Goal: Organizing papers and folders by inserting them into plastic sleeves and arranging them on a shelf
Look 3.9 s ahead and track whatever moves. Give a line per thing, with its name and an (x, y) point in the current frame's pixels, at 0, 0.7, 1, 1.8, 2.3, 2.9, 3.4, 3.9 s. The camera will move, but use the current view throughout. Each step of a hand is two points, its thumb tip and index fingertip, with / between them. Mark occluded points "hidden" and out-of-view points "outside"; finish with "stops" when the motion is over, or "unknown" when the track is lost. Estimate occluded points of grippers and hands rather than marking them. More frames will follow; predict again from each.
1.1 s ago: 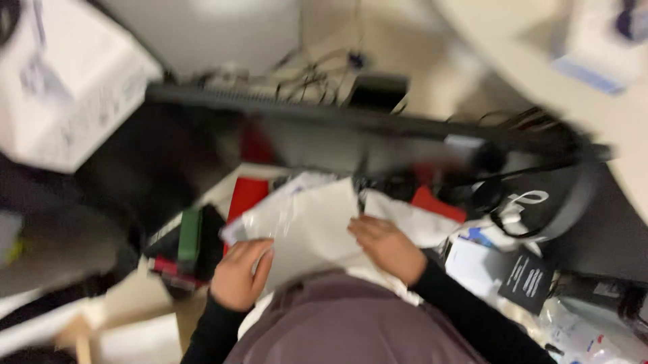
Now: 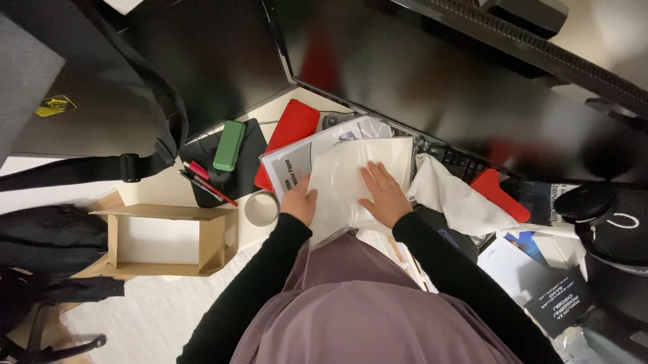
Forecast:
blank white paper in plastic sleeve: (354, 187) (350, 206) (408, 177) (455, 177) (370, 170) (516, 239) hidden hidden
printed booklet in plastic sleeve: (306, 160) (328, 172) (333, 183) (291, 187) (268, 157) outside hidden hidden
left hand: (313, 191)/(307, 176) (291, 174)/(284, 155) (314, 163)/(315, 141) (263, 197)/(267, 179) (259, 222)/(267, 198) (289, 183)/(308, 130) unknown
right hand: (360, 201)/(362, 169) (398, 204)/(384, 194) (442, 202)/(443, 200) (480, 209)/(486, 200) (420, 180)/(434, 143) (539, 203)/(534, 140) unknown

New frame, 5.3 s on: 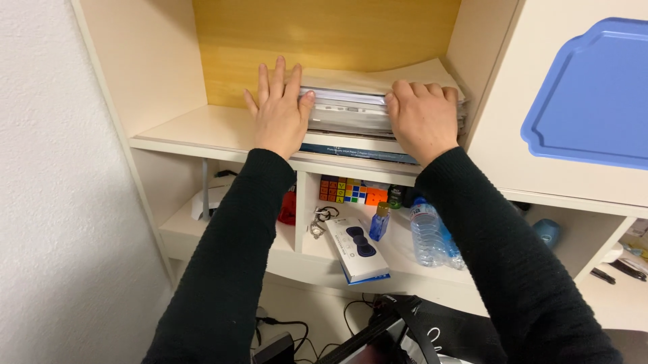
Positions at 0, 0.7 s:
blank white paper in plastic sleeve: (375, 81) (364, 113)
printed booklet in plastic sleeve: (359, 98) (362, 129)
left hand: (309, 90)/(298, 65) (266, 255)/(227, 216)
right hand: (392, 95)/(399, 98) (363, 288)/(352, 278)

